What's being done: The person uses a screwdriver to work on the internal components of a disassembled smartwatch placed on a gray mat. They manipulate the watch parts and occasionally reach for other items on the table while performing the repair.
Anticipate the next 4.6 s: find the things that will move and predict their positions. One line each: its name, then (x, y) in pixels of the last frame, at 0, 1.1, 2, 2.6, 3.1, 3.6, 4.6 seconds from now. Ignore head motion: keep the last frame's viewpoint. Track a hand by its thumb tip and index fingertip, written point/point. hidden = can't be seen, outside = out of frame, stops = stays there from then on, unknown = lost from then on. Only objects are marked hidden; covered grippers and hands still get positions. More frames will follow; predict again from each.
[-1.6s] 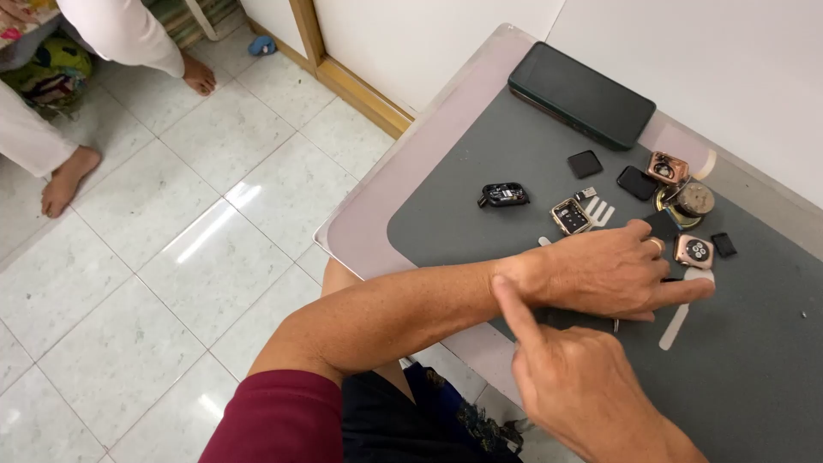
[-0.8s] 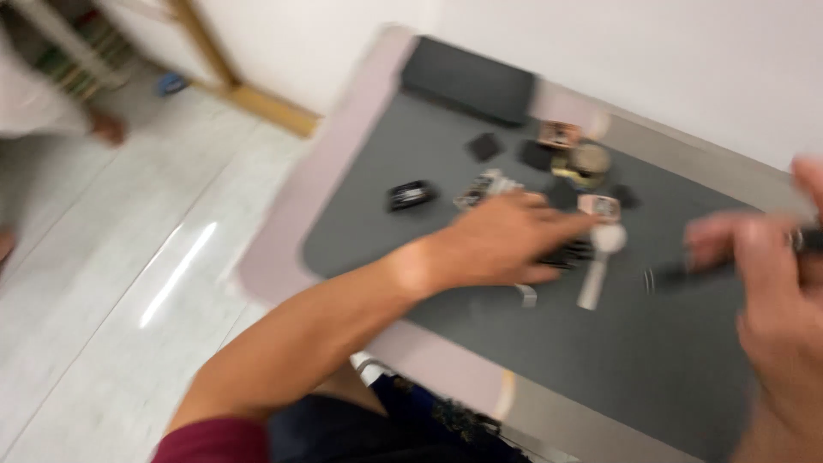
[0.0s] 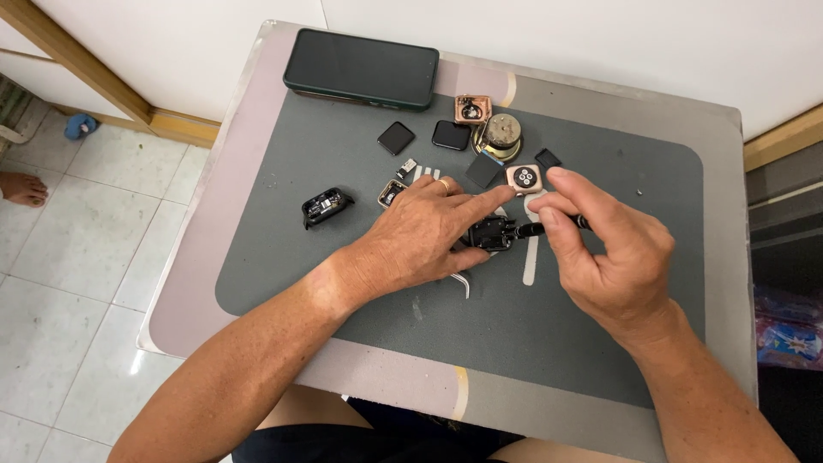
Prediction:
black precision screwdriver: (556, 225) (546, 221) (561, 194) (564, 192) (564, 191) hidden hidden
opened black smartwatch body: (489, 234) (492, 235) (505, 232) (503, 230) (507, 230) (504, 226) (497, 219)
left hand: (483, 255)/(508, 190) (482, 256)/(513, 193) (501, 241)/(521, 190) (508, 252)/(522, 189) (491, 220)/(487, 212) (495, 218)/(512, 212) (489, 212)/(499, 213)
right hand: (553, 206)/(559, 176) (553, 218)/(547, 168) (553, 180)/(546, 167) (563, 193)/(528, 166) (558, 184)/(540, 160) (538, 278)/(557, 290) (404, 367)/(357, 310)

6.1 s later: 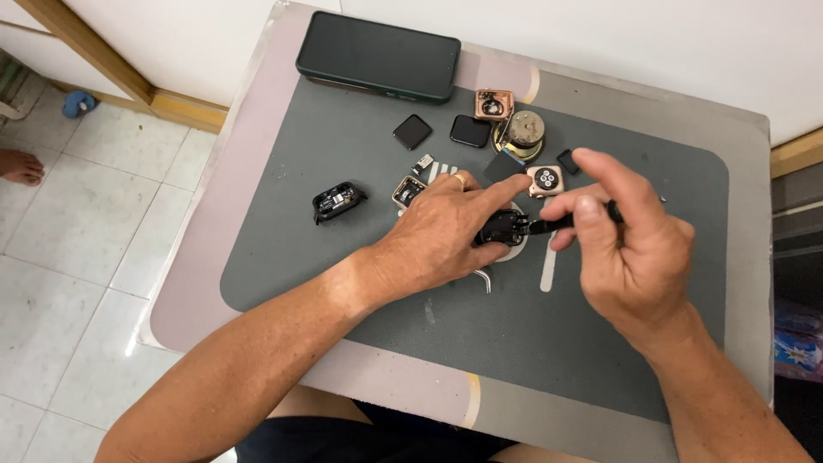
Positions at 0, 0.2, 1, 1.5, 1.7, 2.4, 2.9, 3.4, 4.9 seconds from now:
black precision screwdriver: (574, 220) (575, 217) (575, 215) (573, 216) (571, 215) (563, 205) (557, 201) (551, 206) (560, 212)
left hand: (501, 251)/(528, 179) (501, 249)/(528, 178) (503, 248)/(529, 177) (502, 247)/(528, 178) (501, 247)/(528, 178) (499, 245)/(521, 179) (502, 248)/(529, 177) (492, 247)/(511, 195) (489, 250)/(508, 198)
right hand: (590, 198)/(582, 156) (594, 194)/(586, 153) (589, 191)/(579, 157) (588, 192)/(577, 161) (585, 193)/(574, 159) (554, 205)/(539, 175) (544, 203)/(521, 180) (544, 215)/(509, 162) (557, 211)/(507, 202)

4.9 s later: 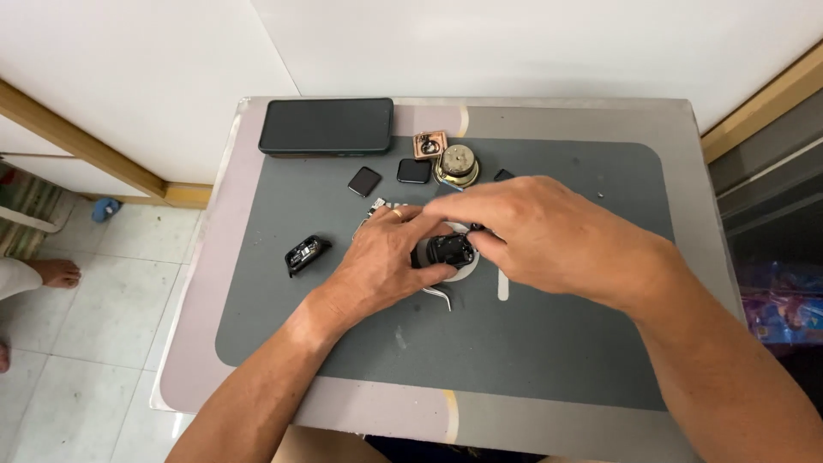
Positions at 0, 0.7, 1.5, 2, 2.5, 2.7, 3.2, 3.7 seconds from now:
right hand: (476, 228)/(432, 229) (462, 231)/(439, 213) (470, 238)/(430, 207) (468, 232)/(435, 208) (467, 225)/(446, 216) (488, 231)/(447, 229) (473, 213)/(467, 224) (455, 214)/(461, 217)

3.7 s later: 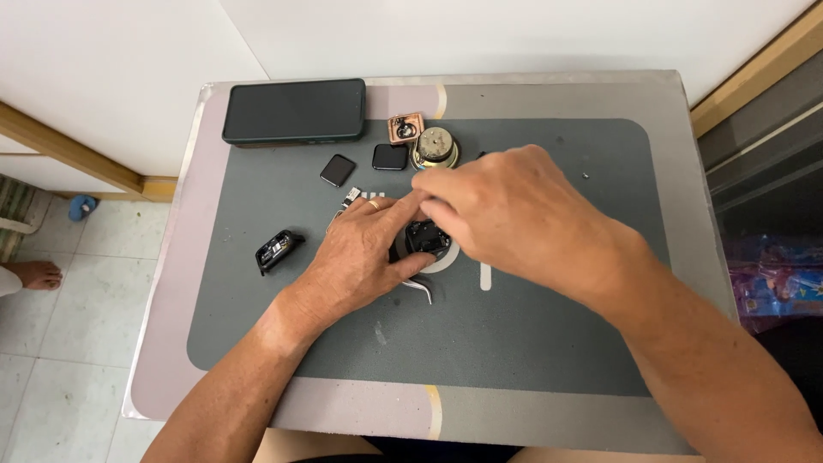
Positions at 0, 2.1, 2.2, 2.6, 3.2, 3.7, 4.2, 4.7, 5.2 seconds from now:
black precision screwdriver: hidden hidden (449, 176) (462, 189) (455, 196) (455, 200) (437, 201) (438, 192) (441, 201)
opened black smartwatch body: (428, 238) (424, 228) (424, 228) (432, 227) (429, 228) (424, 227) stops
left hand: (430, 255)/(426, 203) (164, 329)/(160, 314) (87, 362)/(94, 341) (441, 253)/(426, 210) (438, 245)/(434, 213) (434, 246)/(426, 199) (424, 246)/(421, 202) (423, 241)/(431, 212) (429, 242)/(433, 207)

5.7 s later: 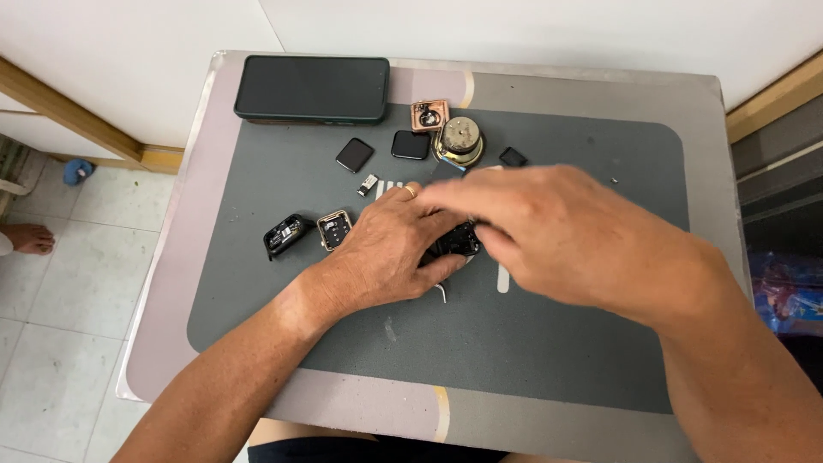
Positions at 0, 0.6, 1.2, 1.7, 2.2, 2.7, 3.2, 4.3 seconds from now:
right hand: (487, 220)/(427, 200) (497, 220)/(441, 195) (487, 216)/(450, 182) (483, 221)/(444, 201) (488, 219)/(457, 211) (483, 233)/(450, 212) (492, 224)/(457, 212) (492, 221)/(509, 237)

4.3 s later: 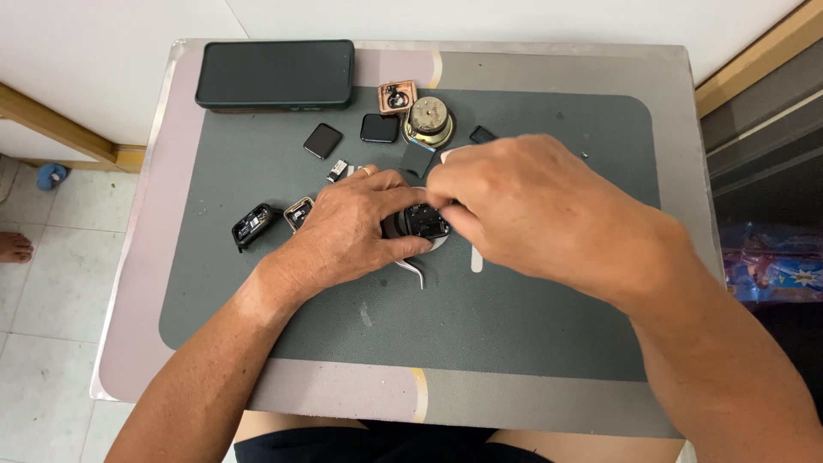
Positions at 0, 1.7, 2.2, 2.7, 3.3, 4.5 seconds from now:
black precision screwdriver: hidden (483, 214) hidden hidden (505, 203) (493, 215)
opened black smartwatch body: (423, 221) (443, 234) (458, 230) (448, 231) stops
left hand: (430, 245)/(431, 200) (444, 256)/(441, 213) (463, 249)/(454, 216) (457, 251)/(445, 217) (460, 246)/(451, 204) (461, 252)/(455, 207)
right hand: (453, 197)/(470, 212) (479, 212)/(457, 165) unknown

